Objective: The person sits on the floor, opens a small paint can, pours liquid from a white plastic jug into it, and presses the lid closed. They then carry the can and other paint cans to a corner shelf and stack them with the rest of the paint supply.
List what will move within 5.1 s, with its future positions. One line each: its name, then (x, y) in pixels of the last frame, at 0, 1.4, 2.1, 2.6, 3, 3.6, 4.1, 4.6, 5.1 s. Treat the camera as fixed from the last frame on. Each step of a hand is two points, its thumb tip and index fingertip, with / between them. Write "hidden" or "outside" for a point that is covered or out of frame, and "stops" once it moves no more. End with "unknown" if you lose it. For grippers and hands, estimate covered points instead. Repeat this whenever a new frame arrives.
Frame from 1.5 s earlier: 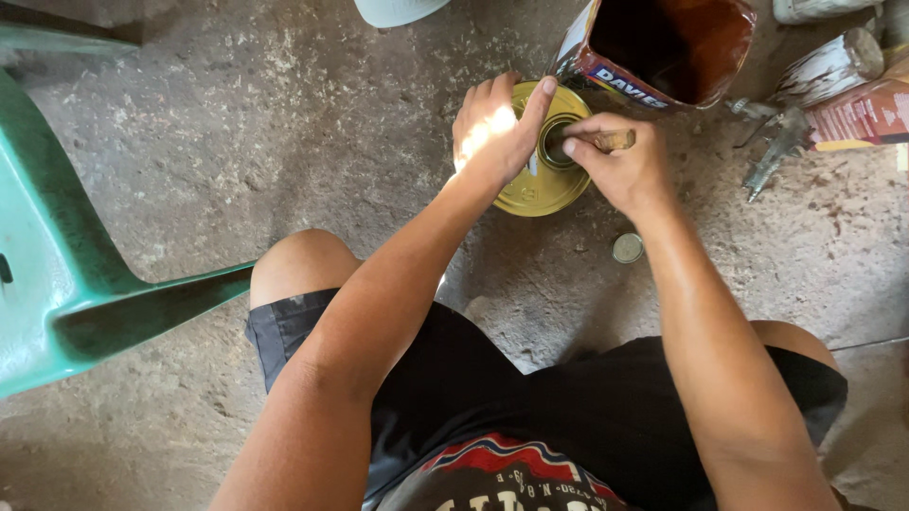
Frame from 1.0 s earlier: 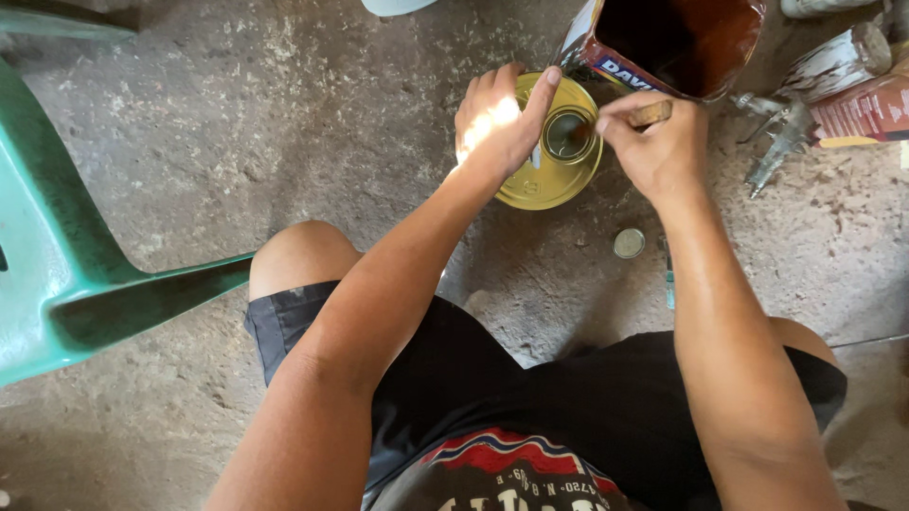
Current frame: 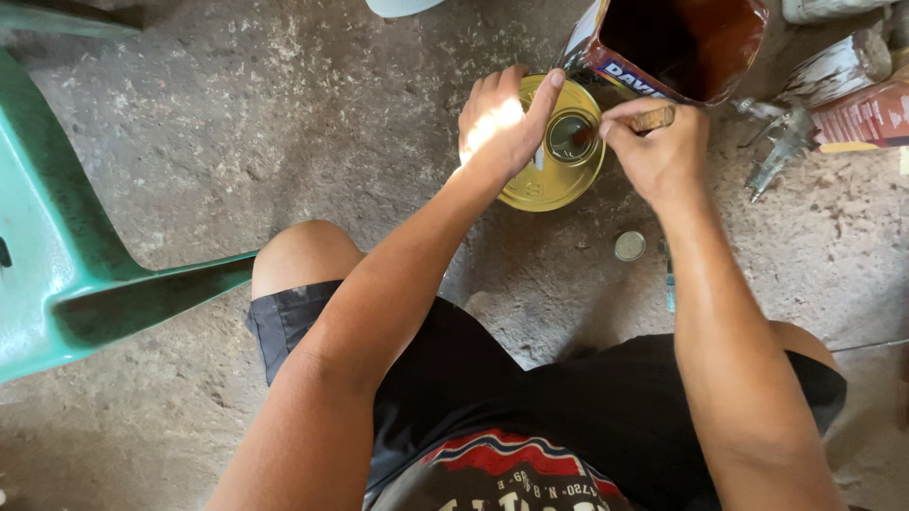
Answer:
round green and yellow paint can with gold top: (548, 148) (549, 148) (547, 149) (547, 149) (546, 147) (547, 147) (546, 146) (541, 148) (507, 158)
wooden stirring stick: (622, 126) (619, 126) (616, 128) (606, 142) (612, 139) (613, 136) (744, 124) (748, 160) (766, 201)
left hand: (558, 79)/(523, 71) (557, 79)/(522, 71) (558, 78)/(523, 71) (558, 78)/(523, 71) (557, 77)/(523, 70) (558, 77)/(523, 69) (554, 79)/(521, 73) (512, 163)/(539, 130) (484, 184)/(482, 174)
right hand: (599, 127)/(598, 119) (597, 129)/(599, 121) (598, 125)/(598, 116) (583, 149)/(582, 135) (589, 141)/(588, 130) (592, 140)/(592, 134) (763, 118)/(768, 110) (731, 162)/(733, 160) (726, 235)/(734, 223)

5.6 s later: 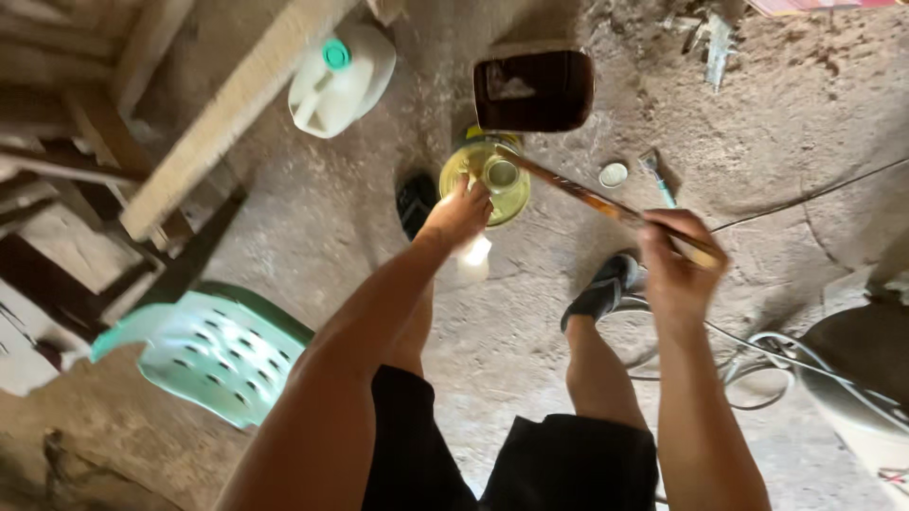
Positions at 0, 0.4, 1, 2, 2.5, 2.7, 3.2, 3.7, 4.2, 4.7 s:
round green and yellow paint can with gold top: (484, 180) (486, 184) (489, 189) (556, 207) (574, 191) (579, 193) (590, 197) (595, 191) stops
wooden stirring stick: (608, 207) (628, 113) (549, 80) stops
left hand: (476, 221)/(483, 200) (475, 221)/(478, 215) (485, 230)/(493, 214) (560, 261)/(567, 241) (576, 243)/(579, 218) (587, 244)/(587, 218) (613, 247)/(606, 216) (622, 244)/(612, 211) (625, 226)/(618, 205) (621, 221)/(614, 196)
right hand: (648, 225)/(652, 216) (669, 129)/(673, 128) (602, 191)/(618, 177) (583, 192)/(575, 169) (584, 194)/(584, 189) (593, 203)/(594, 201) (596, 212)/(599, 214) (610, 205)/(607, 207) (612, 190)/(597, 191) (617, 206)/(609, 188)

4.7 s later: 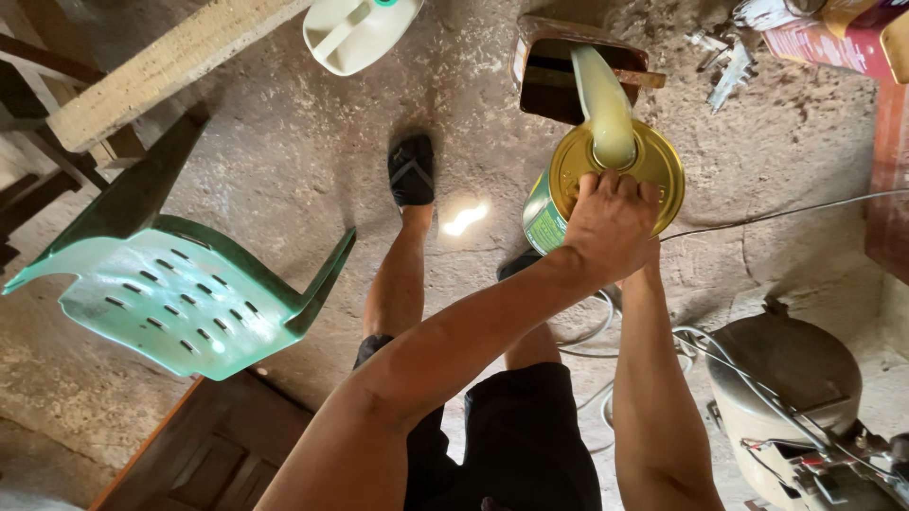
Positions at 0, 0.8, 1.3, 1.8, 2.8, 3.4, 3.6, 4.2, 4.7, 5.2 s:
round green and yellow paint can with gold top: (605, 186) (602, 184) (600, 185) (603, 180) (623, 191) (625, 191) (600, 185) (547, 174) (507, 162) (499, 180)
left hand: (637, 226)/(636, 201) (640, 228)/(632, 193) (632, 224)/(630, 192) (637, 224)/(633, 189) (632, 269)/(648, 240) (633, 275)/(645, 255) (592, 259)/(613, 246) (538, 245)/(540, 233) (494, 228)/(505, 219) (457, 272)/(488, 258)
right hand: (615, 205)/(608, 186) (638, 204)/(623, 187) (629, 212)/(616, 200) (635, 206)/(622, 193) (626, 222)/(624, 231) (603, 208)/(605, 212) (651, 185)/(635, 171) (583, 173)/(596, 107) (582, 156)/(602, 105) (619, 225)/(585, 160)

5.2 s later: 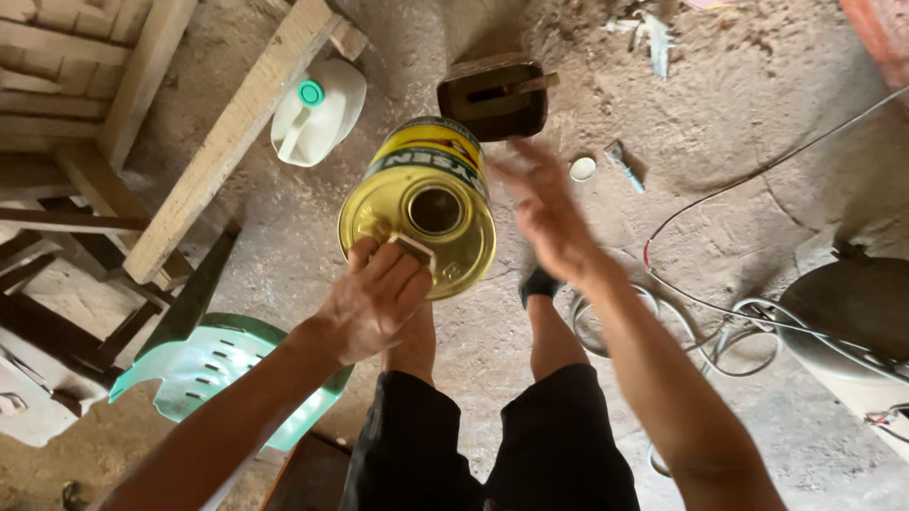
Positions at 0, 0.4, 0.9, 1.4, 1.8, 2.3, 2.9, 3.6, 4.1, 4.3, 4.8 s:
round green and yellow paint can with gold top: (420, 210) (425, 228) (424, 200) (420, 197) (416, 225) (417, 257) (480, 354) (518, 199) (543, 178) (544, 180) (548, 183)
small round metal cap: (582, 169) (582, 169) (582, 169) (582, 169) (582, 169) (582, 169) (582, 169) (587, 156) (600, 152) (606, 151) (623, 145)
left hand: (413, 298)/(427, 278) (408, 311)/(416, 310) (429, 275)/(435, 257) (437, 265)/(441, 247) (417, 305)/(423, 279) (414, 333)/(416, 330) (524, 429)/(509, 410) (518, 240)/(524, 225) (533, 214)/(544, 196) stops
right hand: (532, 216)/(493, 170) (506, 147)/(502, 131) (491, 206)/(491, 148) (443, 232)/(436, 174) (523, 169)/(510, 128) (465, 207)/(447, 192) (587, 377)/(605, 350) (556, 177)/(577, 142) (567, 166)/(578, 135) (566, 158)/(576, 134) (607, 138)/(627, 121)

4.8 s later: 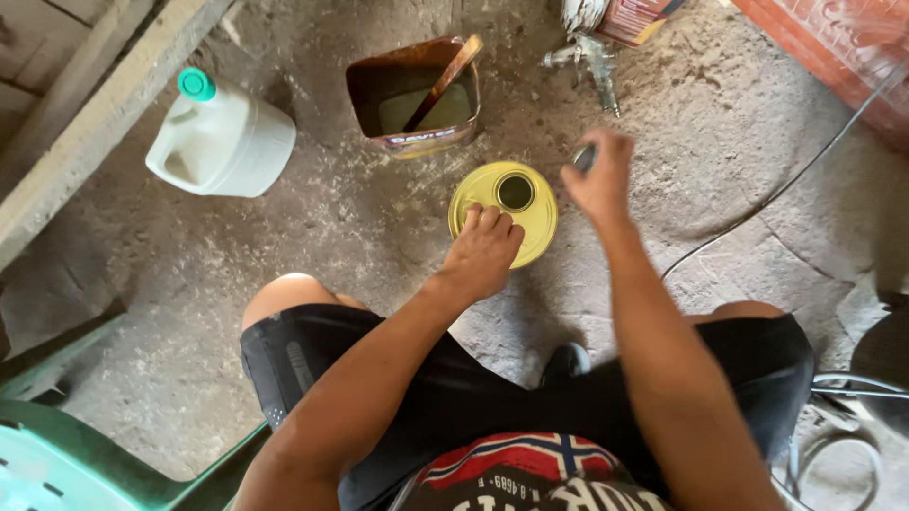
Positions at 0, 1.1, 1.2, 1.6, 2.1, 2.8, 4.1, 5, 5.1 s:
small round metal cap: (584, 159) (510, 192) (510, 193) hidden hidden (513, 199) stops
left hand: (500, 255)/(511, 235) (506, 212)/(456, 174) (506, 213)/(458, 177) (540, 165)/(523, 125) (566, 151)/(551, 116) (563, 102)/(544, 76) (495, 258)/(506, 239) (487, 268)/(508, 246) (487, 263)/(507, 243)
right hand: (565, 160)/(582, 128) (513, 193)/(546, 147) (513, 195)/(546, 152) (522, 182)/(549, 139) (528, 171)/(546, 156) (601, 140)/(629, 114) (558, 109)/(570, 91) (526, 79)/(570, 50) (505, 89)/(541, 57)

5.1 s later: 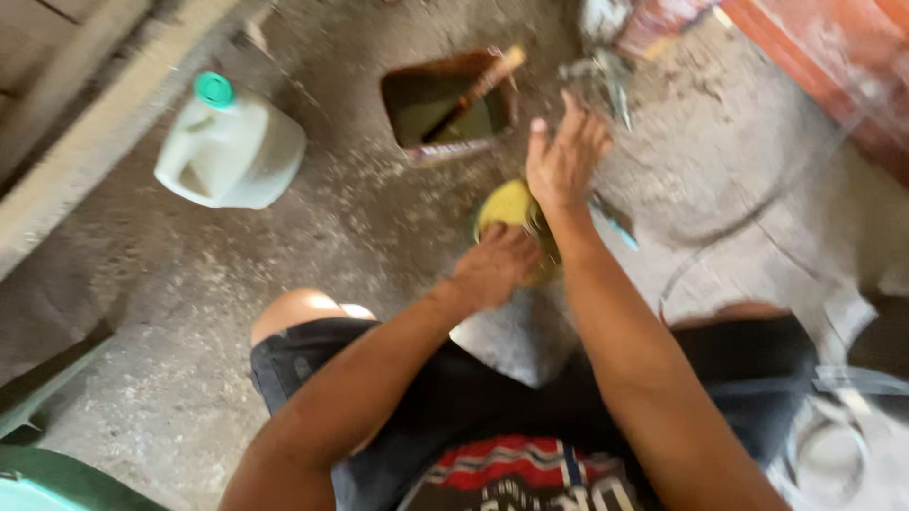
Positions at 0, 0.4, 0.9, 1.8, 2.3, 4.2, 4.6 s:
left hand: (509, 275)/(528, 254) (513, 270)/(532, 250) (517, 252)/(520, 245) (423, 324)/(399, 285) outside outside outside
right hand: (538, 103)/(572, 72) (552, 122)/(583, 94) (574, 158)/(593, 131) (666, 214)/(685, 173) outside unknown

